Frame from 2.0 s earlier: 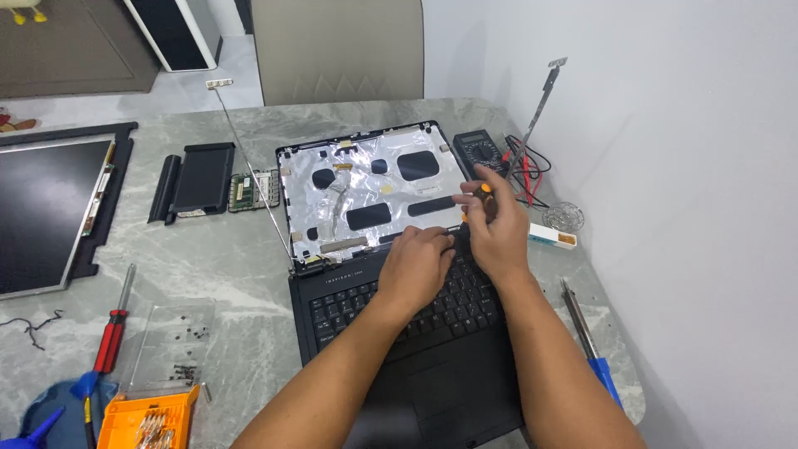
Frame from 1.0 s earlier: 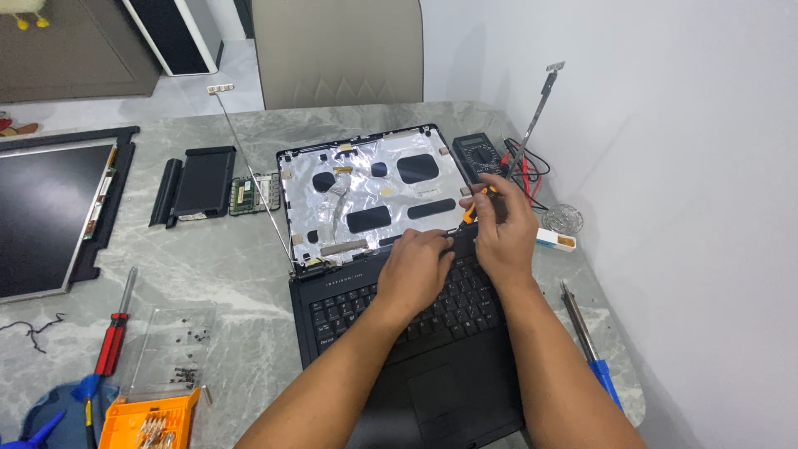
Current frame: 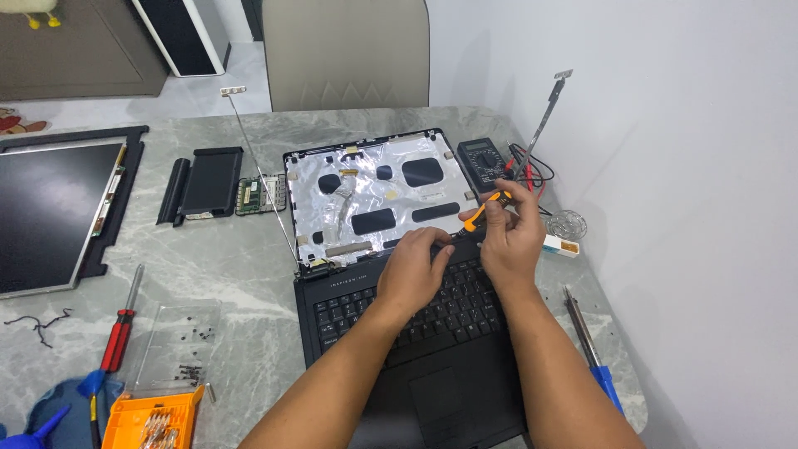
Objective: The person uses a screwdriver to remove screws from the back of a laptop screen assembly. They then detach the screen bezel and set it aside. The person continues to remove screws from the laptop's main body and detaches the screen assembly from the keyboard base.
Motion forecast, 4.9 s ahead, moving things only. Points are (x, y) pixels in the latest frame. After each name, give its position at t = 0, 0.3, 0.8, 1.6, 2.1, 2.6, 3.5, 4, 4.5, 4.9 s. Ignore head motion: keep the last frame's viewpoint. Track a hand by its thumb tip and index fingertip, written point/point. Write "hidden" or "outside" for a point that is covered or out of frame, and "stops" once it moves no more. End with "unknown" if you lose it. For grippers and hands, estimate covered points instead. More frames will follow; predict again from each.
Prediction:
orange and black precision screwdriver: (479, 213) (479, 214) (483, 213) (453, 228) (450, 231) (377, 247) (346, 241) (343, 242) (323, 244) (319, 247)
left hand: (447, 248)/(448, 240) (443, 248)/(447, 243) (444, 248)/(443, 245) (176, 357)/(177, 354) (157, 374)/(164, 370) (265, 298)/(234, 258) (316, 275)/(288, 240) stops
right hand: (494, 198)/(496, 183) (494, 201)/(497, 186) (499, 199)/(507, 186) (467, 214)/(475, 203) (465, 215)/(468, 201) (375, 253)/(387, 226) (344, 240)/(354, 221) (339, 240)/(346, 221) (318, 243)/(320, 218) (314, 234)/(309, 225)

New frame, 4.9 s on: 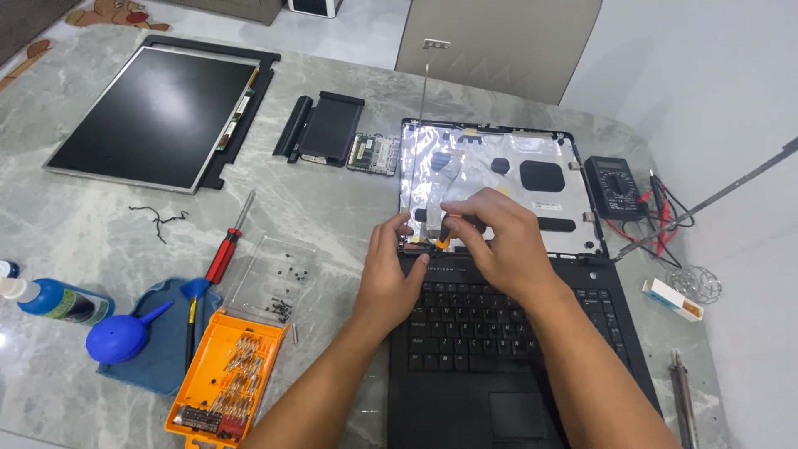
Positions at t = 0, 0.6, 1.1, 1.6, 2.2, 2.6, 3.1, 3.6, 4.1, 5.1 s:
left hand: (423, 258)/(406, 215) (423, 257)/(406, 214) (458, 212)/(466, 198) (464, 219)/(471, 210) (449, 232)/(457, 196) (451, 238)/(451, 189) (454, 239)/(453, 187) (460, 241)/(456, 179) (455, 245)/(448, 195) (448, 241)/(440, 191)
right hand: (444, 219)/(441, 208) (440, 225)/(451, 212) (446, 221)/(455, 218) (459, 221)/(461, 223) (451, 223)/(453, 215) (451, 218)/(460, 215) (458, 215)/(449, 204) (458, 221)/(451, 209) (451, 220)/(445, 213) (448, 228)/(442, 208)

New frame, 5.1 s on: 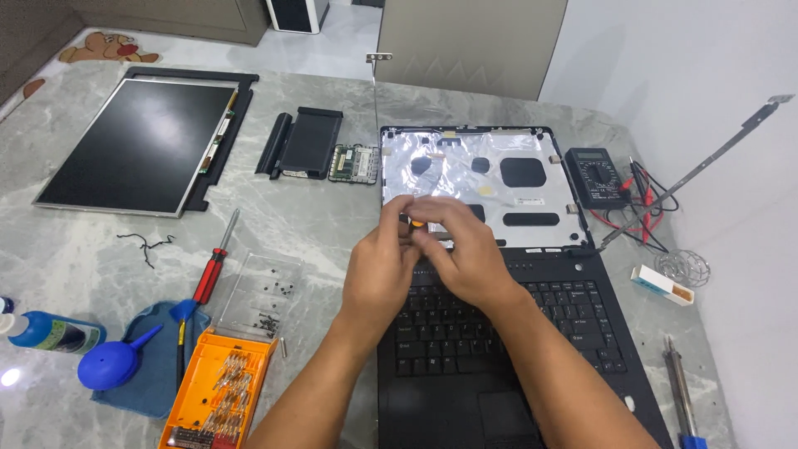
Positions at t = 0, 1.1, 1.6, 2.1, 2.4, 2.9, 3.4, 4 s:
left hand: (420, 245)/(408, 196) (420, 249)/(391, 188) (426, 251)/(406, 195) (420, 248)/(406, 193) (415, 250)/(398, 197) (420, 251)/(405, 197) (420, 250)/(401, 195) (426, 250)/(408, 200)

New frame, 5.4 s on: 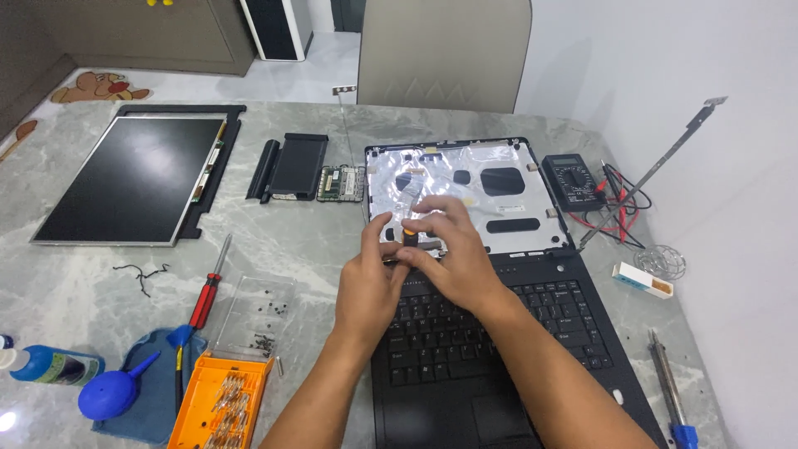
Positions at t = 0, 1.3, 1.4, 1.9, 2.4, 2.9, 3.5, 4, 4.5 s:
orange and black precision screwdriver: (410, 241) (412, 242) (411, 241) (415, 242) (412, 244) (413, 249) (423, 244) (418, 249) (435, 232)
left hand: (407, 264)/(388, 216) (405, 262)/(392, 215) (406, 263)/(391, 217) (393, 301)/(389, 275) (415, 315)/(399, 282) (406, 306)/(399, 283) (404, 306)/(400, 282) (404, 307)/(400, 282) (399, 313)/(396, 288)
right hand: (398, 252)/(405, 227) (415, 236)/(403, 226) (404, 246)/(397, 221) (421, 232)/(411, 217) (425, 233)/(407, 218) (406, 246)/(409, 223) (423, 233)/(424, 217) (419, 241)/(413, 225) (447, 221)/(457, 191)

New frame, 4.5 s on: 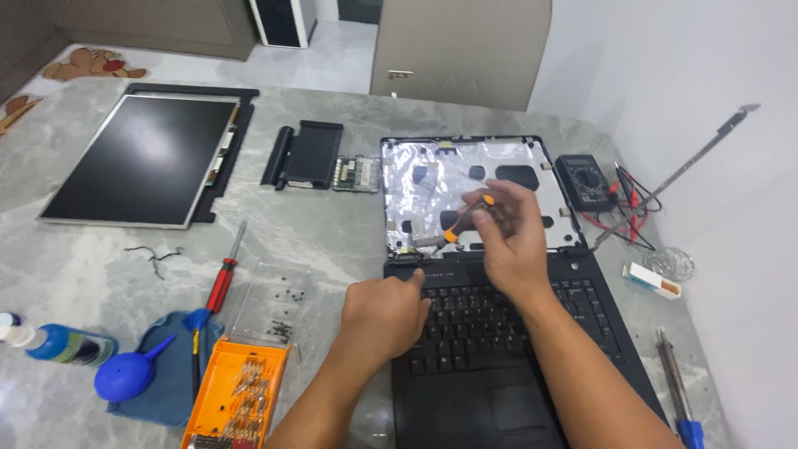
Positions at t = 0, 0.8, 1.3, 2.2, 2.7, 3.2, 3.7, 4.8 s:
orange and black precision screwdriver: (463, 223) (456, 243) (464, 241) (461, 241) (469, 248) (472, 247) (476, 246) (475, 256)
left hand: (419, 302)/(415, 278) (412, 307)/(412, 279) (414, 305)/(413, 276) (417, 307)/(412, 277) (419, 285)/(412, 259) (423, 282)/(423, 271) (426, 282)/(427, 270) (259, 318)/(262, 318)
right hand: (475, 213)/(488, 184) (453, 237)/(464, 224) (468, 231)/(483, 219) (468, 231)/(482, 221) (486, 226)/(495, 221) (491, 224)/(498, 220) (497, 222)/(500, 220) (497, 230)/(500, 230)

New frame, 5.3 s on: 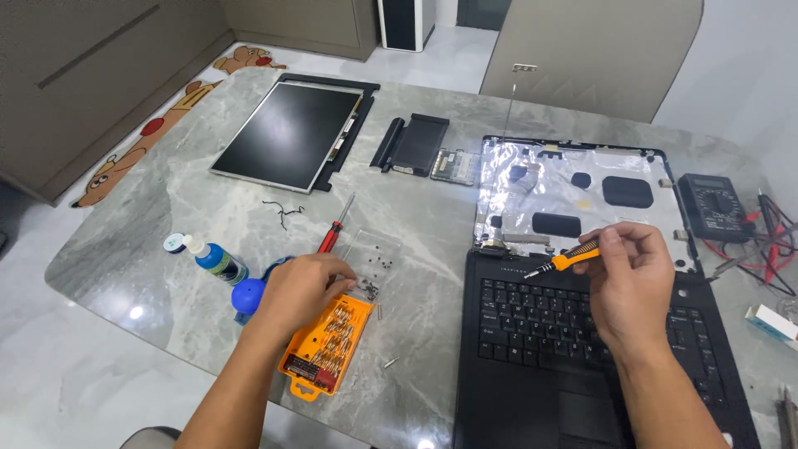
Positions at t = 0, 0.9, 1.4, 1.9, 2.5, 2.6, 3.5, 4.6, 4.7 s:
orange and black precision screwdriver: (574, 256) (475, 289) (427, 305) (422, 310) (422, 310) (422, 310) (422, 310) hidden hidden
black laptop with foil-lined open lid: (586, 292) (586, 292) (586, 292) (586, 292) (586, 292) (586, 292) (571, 289) (556, 290) (556, 290)
left hand: (352, 282)/(352, 281) (430, 368)/(426, 381) (417, 365)/(414, 355) (435, 366)/(443, 341) (492, 368)/(489, 327) outside/(538, 391) outside/(508, 437) (346, 370)/(361, 349) (345, 364)/(362, 343)
right hand: (605, 232)/(610, 231) (442, 347)/(448, 348) (420, 358)/(419, 326) (562, 401)/(552, 366) (745, 316)/(773, 290) (762, 291)/outside (674, 292)/(710, 281) (398, 266)/(402, 274) (398, 261)/(400, 276)

